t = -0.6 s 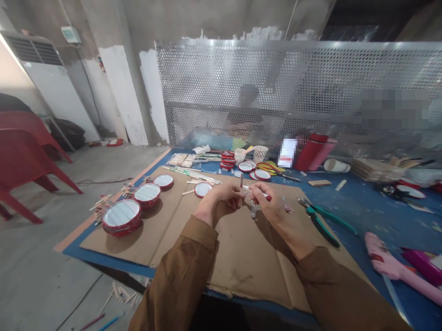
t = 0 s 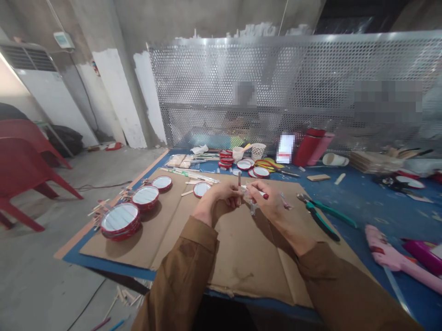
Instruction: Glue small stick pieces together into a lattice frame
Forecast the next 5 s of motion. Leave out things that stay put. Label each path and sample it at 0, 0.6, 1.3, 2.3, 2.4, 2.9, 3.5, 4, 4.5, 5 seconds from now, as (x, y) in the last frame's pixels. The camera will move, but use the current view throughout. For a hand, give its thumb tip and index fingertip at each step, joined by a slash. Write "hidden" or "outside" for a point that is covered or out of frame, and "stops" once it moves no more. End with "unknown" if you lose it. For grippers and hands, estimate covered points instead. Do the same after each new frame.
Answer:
pink marker: hidden hidden (278, 182) (261, 189) (260, 189) (261, 189) (261, 189) (265, 183) (261, 181) (258, 187)
right hand: (248, 185)/(248, 192) (264, 205)/(256, 198) (274, 184)/(277, 184) (250, 182)/(248, 188) (250, 182)/(248, 188) (250, 182)/(248, 188) (250, 181)/(249, 187) (271, 176)/(275, 186) (262, 176)/(262, 180) (250, 182)/(250, 184)

